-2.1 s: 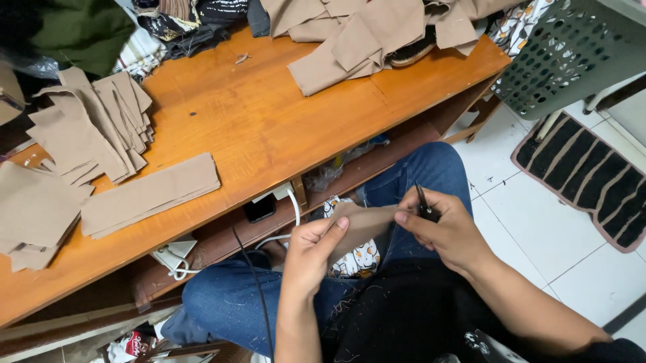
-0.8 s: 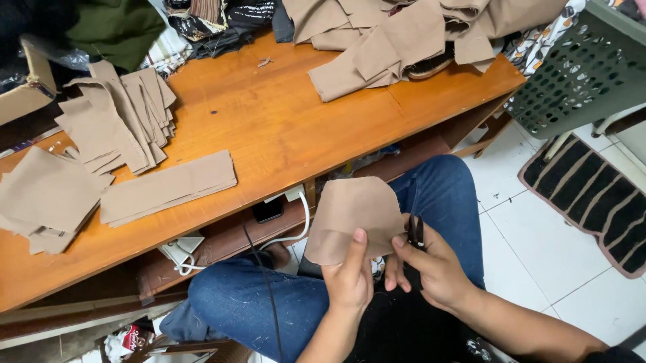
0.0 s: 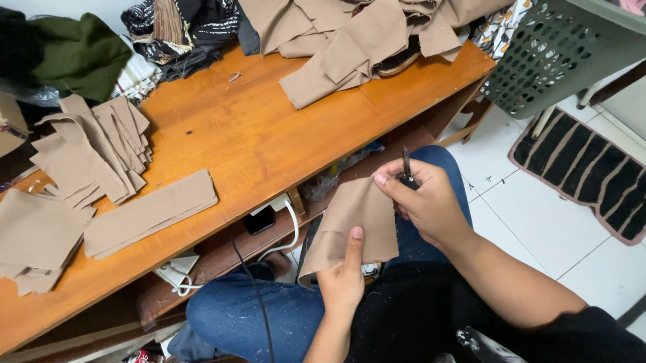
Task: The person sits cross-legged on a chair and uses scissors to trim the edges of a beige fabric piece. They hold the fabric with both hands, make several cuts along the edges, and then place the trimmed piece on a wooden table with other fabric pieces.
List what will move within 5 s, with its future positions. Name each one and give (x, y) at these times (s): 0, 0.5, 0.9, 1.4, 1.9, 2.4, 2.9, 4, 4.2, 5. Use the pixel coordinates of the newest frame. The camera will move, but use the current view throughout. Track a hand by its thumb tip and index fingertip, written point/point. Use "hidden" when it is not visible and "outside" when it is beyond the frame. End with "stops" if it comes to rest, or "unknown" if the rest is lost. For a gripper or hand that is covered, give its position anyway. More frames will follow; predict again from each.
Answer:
beige fabric piece: (355, 224) (315, 231) (298, 238) (302, 237) (298, 241) (306, 239) (299, 240) (312, 236) (321, 234) (330, 231)
black thread snips: (407, 171) (392, 243) (383, 261) (387, 258) (388, 256) (388, 254) (386, 252) (391, 249) stops
left hand: (359, 231)/(352, 215) (352, 232)/(366, 258) (353, 234)/(359, 251) (359, 231)/(356, 229) (362, 233)/(355, 228) (363, 233)/(358, 228) (363, 233)/(358, 229) (368, 234)/(380, 268) (368, 235)/(379, 256) (373, 236)/(381, 264)
right hand: (378, 175)/(376, 179) (395, 230)/(385, 260) (381, 241)/(375, 270) (382, 238)/(385, 270) (382, 236)/(389, 268) (383, 235)/(389, 268) (382, 234)/(388, 268) (387, 226)/(391, 266) stops

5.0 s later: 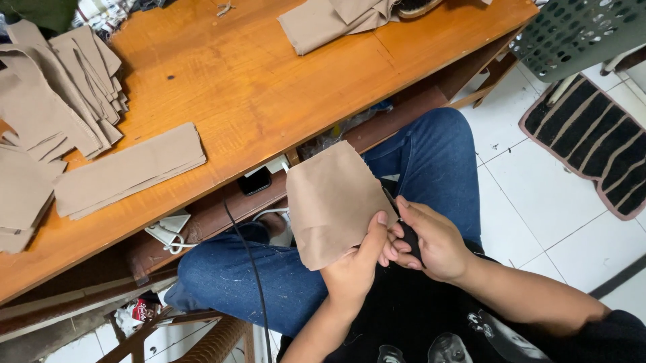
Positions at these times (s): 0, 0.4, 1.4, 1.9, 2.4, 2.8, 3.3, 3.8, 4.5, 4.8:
beige fabric piece: (334, 204) (341, 203) (347, 205) (348, 200) (351, 200) (353, 201) (353, 199) (358, 199) (345, 198) (354, 198)
black thread snips: (402, 222) (404, 219) (403, 216) (406, 214) (403, 205) (402, 204) (408, 205) (407, 202) (411, 205) (413, 197)
left hand: (383, 212)/(389, 243) (388, 213)/(394, 256) (394, 213)/(400, 246) (393, 217)/(394, 255) (399, 219)/(401, 247) (400, 218)/(398, 257) (402, 223)/(405, 244) (403, 222)/(405, 255) (404, 223)/(404, 253) (411, 225)/(413, 248)
right hand: (401, 197)/(399, 249) (404, 193)/(402, 242) (402, 193)/(401, 237) (404, 190)/(394, 257) (405, 186)/(393, 254) (403, 187)/(400, 250) (407, 186)/(399, 252) (411, 183)/(405, 237) (410, 181)/(398, 240) (415, 174)/(407, 230)

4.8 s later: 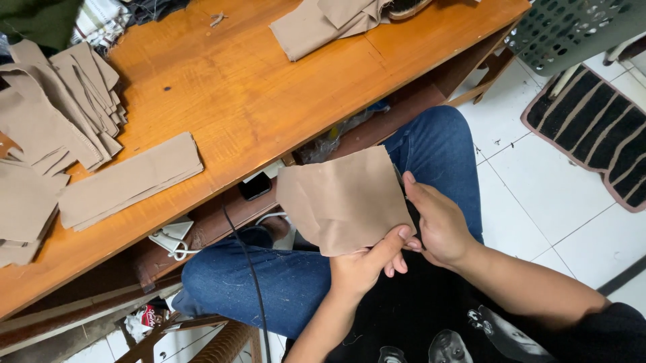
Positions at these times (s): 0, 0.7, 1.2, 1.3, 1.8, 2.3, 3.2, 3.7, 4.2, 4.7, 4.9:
beige fabric piece: (347, 201) (357, 200) (363, 201) (363, 201) (365, 201) (367, 202) stops
black thread snips: (407, 198) (407, 195) (407, 191) (407, 191) (408, 192) (414, 192) (415, 183) (418, 178) stops
left hand: (404, 226)/(407, 249) (409, 229)/(413, 247) (411, 230)/(416, 246) (412, 230)/(417, 247) (411, 229)/(407, 262) (414, 232)/(411, 261) (417, 232)/(409, 268) (415, 233)/(417, 251) (412, 232)/(416, 248) (414, 233)/(408, 259) (412, 232)/(403, 266)
right hand: (407, 175)/(401, 231) (411, 174)/(407, 231) (412, 171)/(407, 233) (412, 172)/(404, 232) (413, 170)/(385, 215) (413, 168)/(395, 215) (421, 158)/(377, 193) (424, 160)/(414, 206) (421, 161)/(410, 210) (421, 155)/(397, 205) (421, 155)/(393, 203)

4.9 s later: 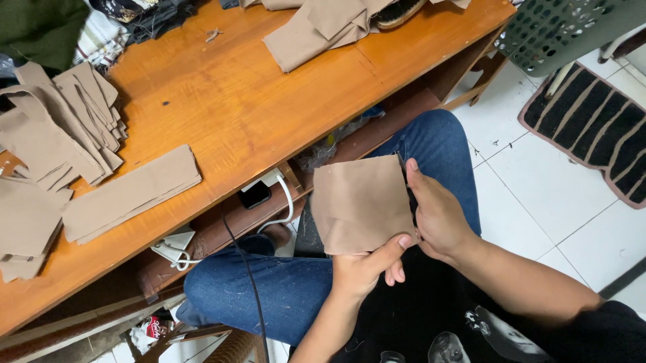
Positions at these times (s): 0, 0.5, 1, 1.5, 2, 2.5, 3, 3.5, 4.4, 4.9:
beige fabric piece: (363, 205) (354, 204) (340, 200) (330, 178) (393, 264) (375, 267) (379, 245) (384, 252) (394, 267) (389, 251)
black thread snips: (408, 182) (409, 181) (403, 188) (429, 175) (428, 236) (426, 246) (433, 241) (434, 236) (429, 217) (444, 203)
left hand: (406, 237)/(398, 270) (405, 236)/(399, 268) (396, 228)/(392, 257) (252, 195)/(254, 195) (380, 252)/(363, 204) (356, 254)/(372, 231) (311, 210)/(328, 210) (361, 226)/(360, 214) (367, 232)/(372, 238) (334, 214)/(353, 220)
right hand: (411, 160)/(387, 208) (413, 157)/(391, 204) (405, 171)/(392, 202) (401, 182)/(424, 192) (405, 252)/(425, 252) (398, 258)/(413, 266) (402, 249)/(416, 259) (399, 243)/(406, 252) (394, 237)/(417, 234) (395, 221)/(436, 231)

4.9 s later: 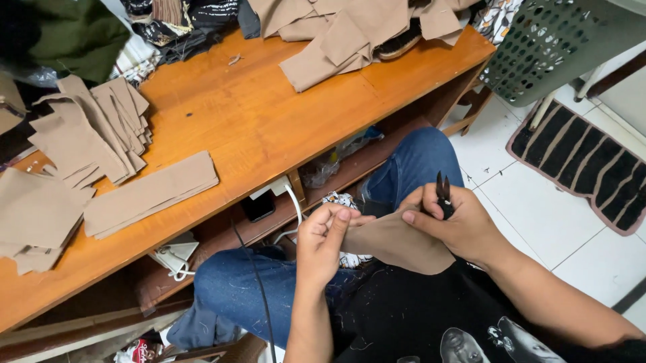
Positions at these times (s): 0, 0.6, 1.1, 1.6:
beige fabric piece: (396, 242) (408, 211) (458, 185) (472, 183)
black thread snips: (444, 197) (498, 171) (544, 152) (572, 139)
left hand: (346, 209)/(362, 215) (223, 214)/(233, 217) (227, 223)/(241, 229) (254, 208)/(269, 212)
right hand: (401, 214)/(438, 222) (461, 184)/(491, 195) (513, 156)/(537, 166) (535, 147)/(564, 156)

